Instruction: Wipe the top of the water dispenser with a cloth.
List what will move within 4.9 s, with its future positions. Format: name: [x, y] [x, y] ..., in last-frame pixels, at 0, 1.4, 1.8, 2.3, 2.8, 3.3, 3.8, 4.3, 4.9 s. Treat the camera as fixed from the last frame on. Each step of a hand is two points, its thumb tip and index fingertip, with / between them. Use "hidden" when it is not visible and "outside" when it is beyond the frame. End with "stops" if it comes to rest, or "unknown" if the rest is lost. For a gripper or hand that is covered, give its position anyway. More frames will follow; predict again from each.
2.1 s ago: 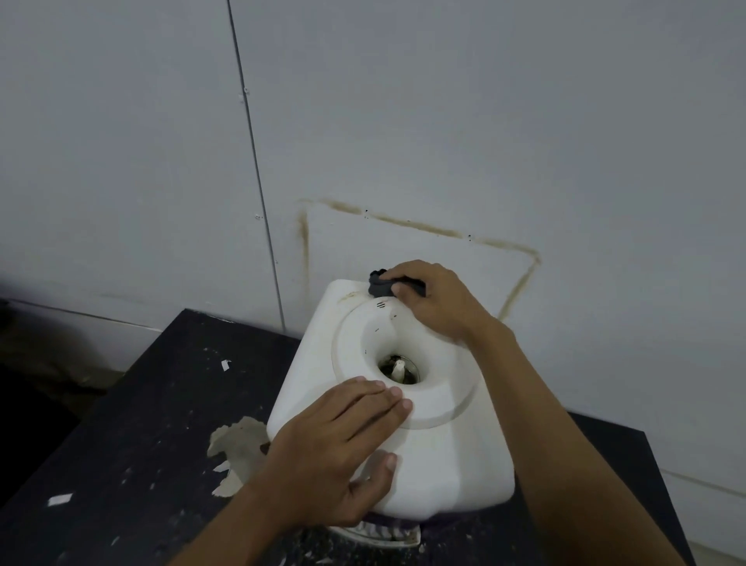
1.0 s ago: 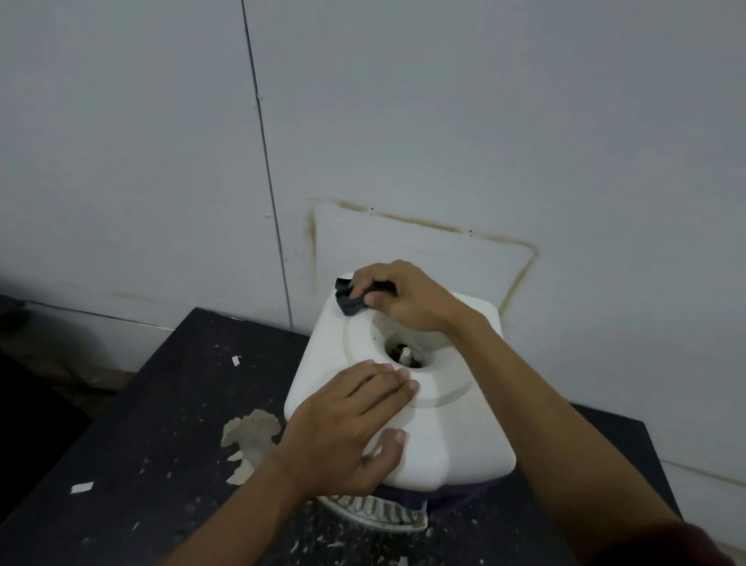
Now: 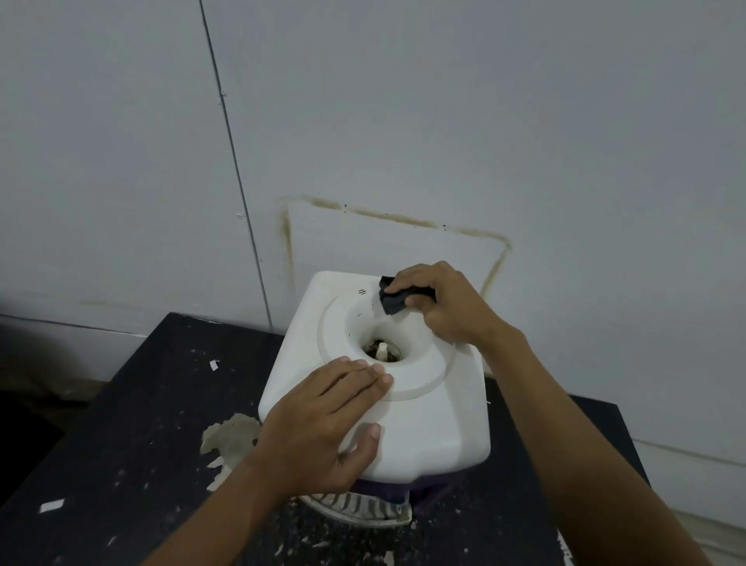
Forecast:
dark grey cloth: [400, 296] [366, 322] [298, 311] [385, 273] [363, 274] [427, 291] [344, 278] [449, 323] [410, 411]
left hand: [374, 424]/[385, 379] [373, 426]/[385, 380] [374, 427]/[388, 381] [373, 427]/[384, 382] [372, 427]/[384, 381] [373, 428]/[385, 382] [371, 426]/[383, 382] [371, 422]/[383, 379] [312, 362]/[320, 365]
right hand: [412, 302]/[387, 291] [368, 322]/[352, 307] [299, 302]/[282, 302] [394, 267]/[374, 267] [371, 265]/[352, 265] [438, 288]/[419, 277] [354, 269]/[337, 271] [462, 335]/[451, 311] [418, 440]/[421, 404]

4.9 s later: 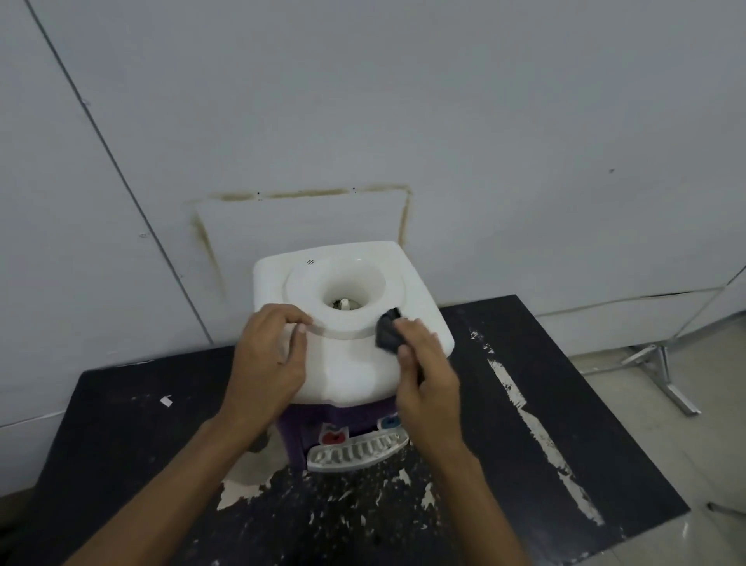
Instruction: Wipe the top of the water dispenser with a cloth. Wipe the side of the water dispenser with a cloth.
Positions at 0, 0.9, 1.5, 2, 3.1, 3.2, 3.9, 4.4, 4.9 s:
dark grey cloth: [390, 331] [266, 346] [271, 287] [272, 301] [393, 256] [401, 270] [460, 335] [500, 342] [468, 331]
left hand: [298, 326]/[306, 325] [233, 357]/[243, 348] [282, 370]/[277, 384] [283, 373]/[278, 385] [382, 328]/[380, 325] [382, 328]/[375, 325] [407, 302]/[412, 300] [409, 296]/[417, 294] [408, 289]/[395, 281]
right hand: [405, 349]/[397, 323] [286, 357]/[267, 334] [262, 272]/[259, 258] [256, 286]/[248, 279] [402, 257]/[382, 240] [413, 274]/[392, 256] [473, 338]/[454, 321] [495, 328]/[484, 320] [470, 328]/[457, 313]

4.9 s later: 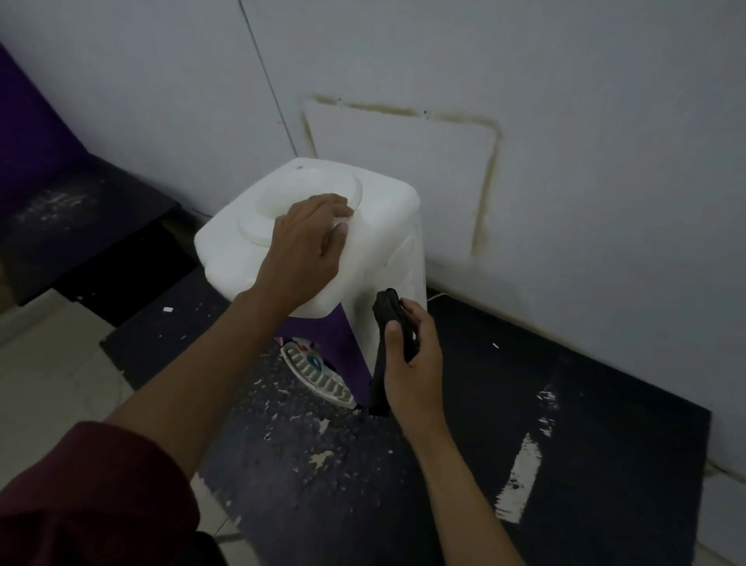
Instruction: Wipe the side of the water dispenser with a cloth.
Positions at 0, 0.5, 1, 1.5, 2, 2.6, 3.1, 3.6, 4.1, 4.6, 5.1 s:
dark grey cloth: [390, 327] [326, 321] [361, 273] [374, 277] [394, 291] [424, 239] [432, 252] [419, 264] [360, 328] [349, 329] [383, 252]
right hand: [391, 324]/[400, 299] [321, 347]/[335, 309] [363, 289]/[375, 263] [372, 287]/[382, 271] [387, 303]/[414, 273] [428, 252]/[431, 222] [431, 265]/[445, 223] [418, 271]/[426, 233] [368, 352]/[359, 310] [355, 348]/[351, 310] [385, 277]/[389, 236]

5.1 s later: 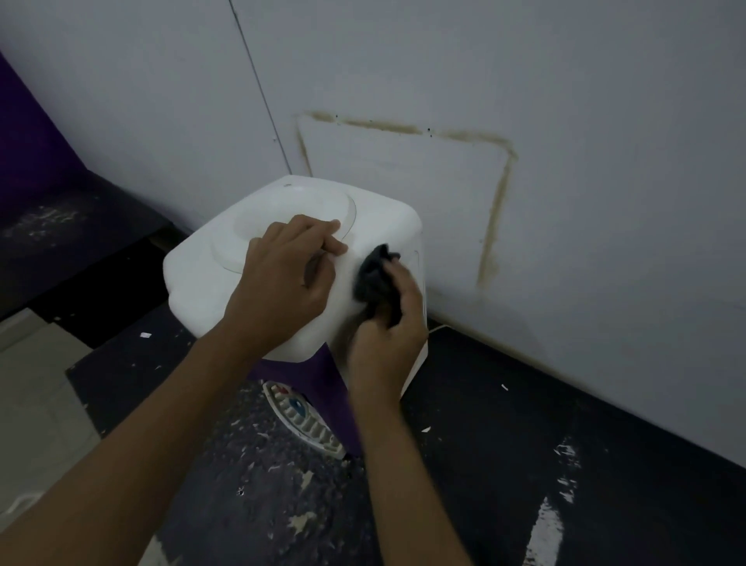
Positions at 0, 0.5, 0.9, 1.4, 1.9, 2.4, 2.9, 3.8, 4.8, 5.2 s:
dark grey cloth: [378, 284] [383, 264] [334, 393] [347, 386] [344, 411] [351, 368] [350, 397] [366, 425] [371, 435] [394, 396]
left hand: [323, 261]/[337, 252] [304, 251]/[336, 249] [311, 252]/[338, 248] [325, 259]/[333, 252] [334, 262]/[334, 248] [317, 266]/[321, 268] [333, 307]/[327, 275] [342, 317]/[324, 278] [407, 255]/[396, 227] [409, 255]/[402, 226]
right hand: [380, 312]/[386, 265] [385, 303]/[381, 249] [334, 417]/[346, 367] [342, 407]/[361, 370] [340, 428]/[359, 390] [349, 383]/[366, 353] [340, 389]/[354, 361] [364, 435]/[378, 411] [369, 443]/[383, 419] [394, 405]/[406, 383]

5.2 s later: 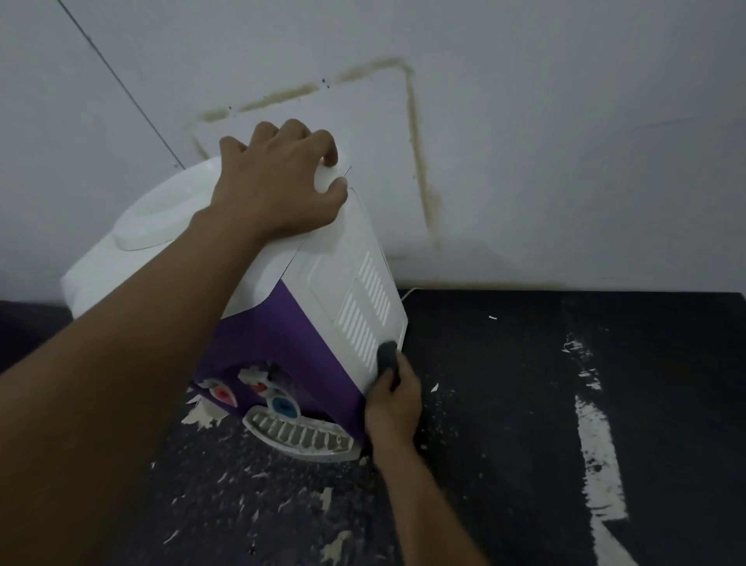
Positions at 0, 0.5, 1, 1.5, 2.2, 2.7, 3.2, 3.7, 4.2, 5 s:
dark grey cloth: [388, 361] [394, 318] [396, 315] [399, 309] [394, 301] [378, 257] [378, 249] [350, 214] [340, 214] [334, 201]
left hand: [343, 174]/[326, 153] [346, 177]/[331, 155] [344, 172]/[330, 153] [336, 164]/[331, 157] [318, 155]/[320, 155] [307, 160]/[315, 155] [306, 161]/[315, 162] [302, 158]/[316, 161] [290, 155]/[309, 156] [290, 155]/[312, 154]
right hand: [391, 368]/[395, 344] [387, 332]/[403, 315] [391, 327]/[405, 314] [393, 307]/[390, 300] [391, 295]/[406, 291] [374, 282]/[387, 247] [379, 276]/[387, 240] [355, 246]/[361, 194] [339, 238]/[351, 191] [330, 229]/[342, 186]

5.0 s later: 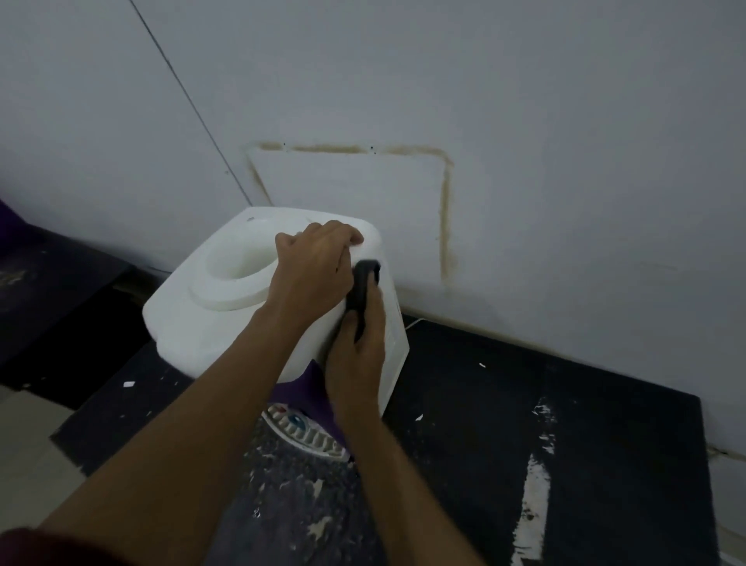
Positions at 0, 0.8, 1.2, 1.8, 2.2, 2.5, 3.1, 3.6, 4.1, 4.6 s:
dark grey cloth: [362, 289] [368, 415] [373, 420] [349, 387] [319, 365] [291, 334] [124, 313] [106, 243] [111, 239] [123, 253]
left hand: [333, 246]/[351, 239] [340, 282]/[342, 287] [322, 283]/[339, 274] [334, 276]/[340, 273] [326, 280]/[327, 276] [264, 283]/[261, 272] [86, 290]/[133, 294] [72, 208]/[109, 220] [92, 196]/[98, 191] [111, 229]/[143, 242]
right hand: [355, 314]/[371, 277] [359, 431]/[377, 398] [365, 436]/[382, 407] [342, 398]/[359, 367] [310, 358]/[328, 321] [280, 339]/[298, 298] [121, 279]/[119, 275] [89, 208]/[116, 216] [90, 195]/[129, 205] [136, 187]/[144, 212]

